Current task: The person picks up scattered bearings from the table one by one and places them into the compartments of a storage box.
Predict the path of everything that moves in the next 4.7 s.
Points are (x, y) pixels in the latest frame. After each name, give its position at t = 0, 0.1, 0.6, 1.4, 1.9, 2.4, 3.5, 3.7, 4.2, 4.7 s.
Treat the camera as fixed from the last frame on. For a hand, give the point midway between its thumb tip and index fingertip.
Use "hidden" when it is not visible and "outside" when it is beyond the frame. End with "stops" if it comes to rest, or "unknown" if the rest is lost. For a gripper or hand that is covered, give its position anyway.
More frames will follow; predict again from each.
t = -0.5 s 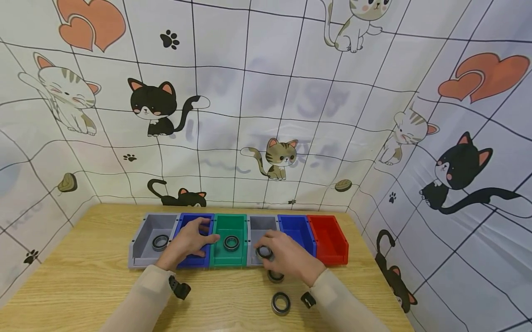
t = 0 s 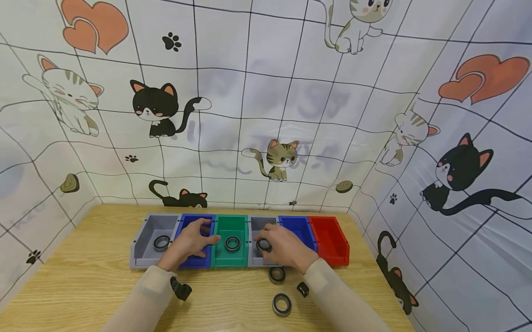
right hand: (262, 249) (262, 247) (259, 244) (259, 243) (261, 249) (268, 264) (280, 284) (279, 286) (276, 289) (274, 281)

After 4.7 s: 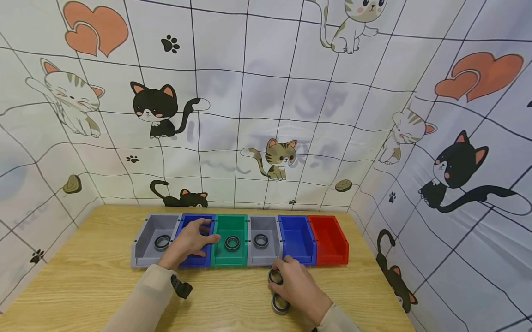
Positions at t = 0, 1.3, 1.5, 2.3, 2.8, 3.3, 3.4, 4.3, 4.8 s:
black and silver ring bearing: (276, 277) (276, 274) (278, 269) (292, 247) (294, 239) stops
right hand: (274, 280) (272, 277) (274, 273) (289, 248) (292, 240) stops

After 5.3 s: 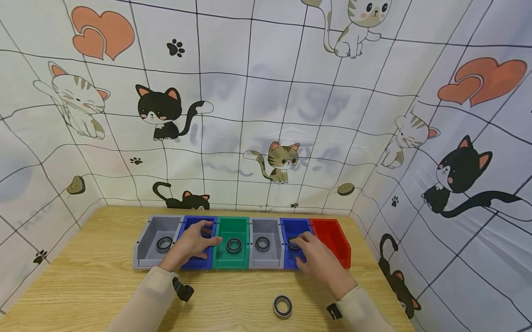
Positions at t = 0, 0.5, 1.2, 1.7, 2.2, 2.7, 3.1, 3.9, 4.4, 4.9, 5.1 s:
black and silver ring bearing: (283, 307) (283, 307) (283, 307) (283, 307) (283, 307) (287, 300) (299, 283) (323, 253) (333, 241) (328, 241) (326, 242)
right hand: (297, 251) (288, 276) (279, 314) (278, 317) (279, 317) (283, 308) (295, 291) (320, 257) (329, 245) (325, 245) (325, 246)

